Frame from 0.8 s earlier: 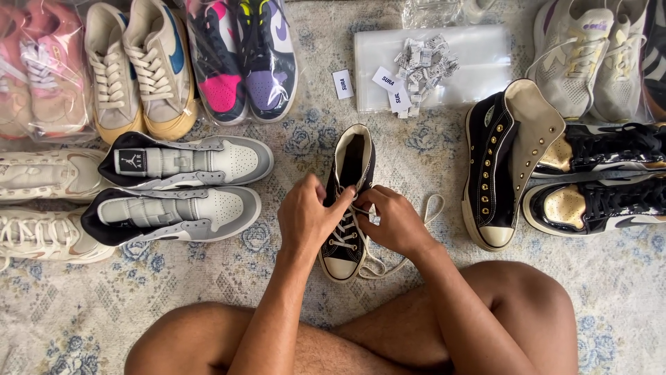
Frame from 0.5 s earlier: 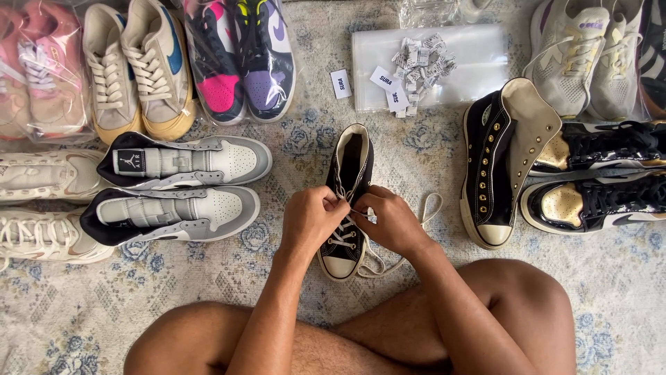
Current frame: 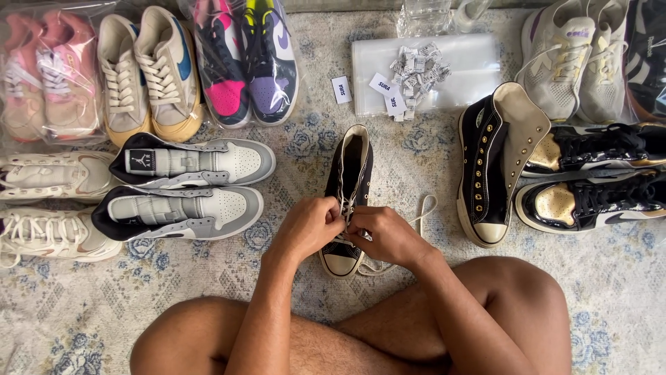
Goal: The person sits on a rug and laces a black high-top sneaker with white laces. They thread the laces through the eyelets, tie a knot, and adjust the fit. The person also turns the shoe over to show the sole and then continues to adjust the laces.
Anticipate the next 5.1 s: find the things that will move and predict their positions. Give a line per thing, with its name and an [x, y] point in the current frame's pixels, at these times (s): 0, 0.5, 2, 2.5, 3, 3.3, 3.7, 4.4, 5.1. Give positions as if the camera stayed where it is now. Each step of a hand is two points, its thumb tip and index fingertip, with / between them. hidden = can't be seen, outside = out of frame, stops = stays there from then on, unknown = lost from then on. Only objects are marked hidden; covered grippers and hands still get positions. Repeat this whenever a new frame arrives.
black high-top sneaker: [347, 201] [338, 218] [367, 239] [367, 239] [354, 224] [350, 222] [351, 222] [353, 224] [355, 213]
white shoelace: [346, 217] [337, 244] outside [364, 280] [353, 241] [350, 239] [349, 232] [352, 237] [355, 227]
left hand: [337, 221]/[333, 226] [312, 230]/[319, 237] [370, 336]/[379, 314] [350, 245]/[356, 231] [349, 228]/[337, 220] [345, 222]/[337, 226] [334, 234]/[325, 241] [344, 206]/[340, 217] [348, 216]/[341, 208]
right hand: [351, 236]/[355, 240] [355, 243]/[358, 248] [523, 364]/[479, 348] [409, 236]/[390, 219] [362, 238]/[380, 220] [356, 231]/[368, 222] [363, 246]/[376, 240] [376, 198]/[383, 218] [357, 218]/[367, 209]

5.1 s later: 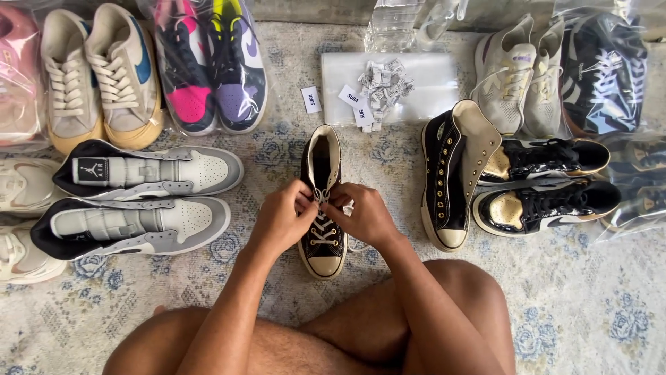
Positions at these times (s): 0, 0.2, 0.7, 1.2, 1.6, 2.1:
left hand: [317, 207]/[309, 200] [309, 213]/[308, 202] [308, 230]/[312, 226] [310, 263]/[310, 260] [315, 295]/[302, 277] [310, 242]/[302, 237]
right hand: [325, 208]/[334, 199] [327, 212]/[331, 205] [327, 229]/[329, 225] [333, 235]/[337, 237] [320, 223]/[340, 232] [318, 232]/[335, 243]

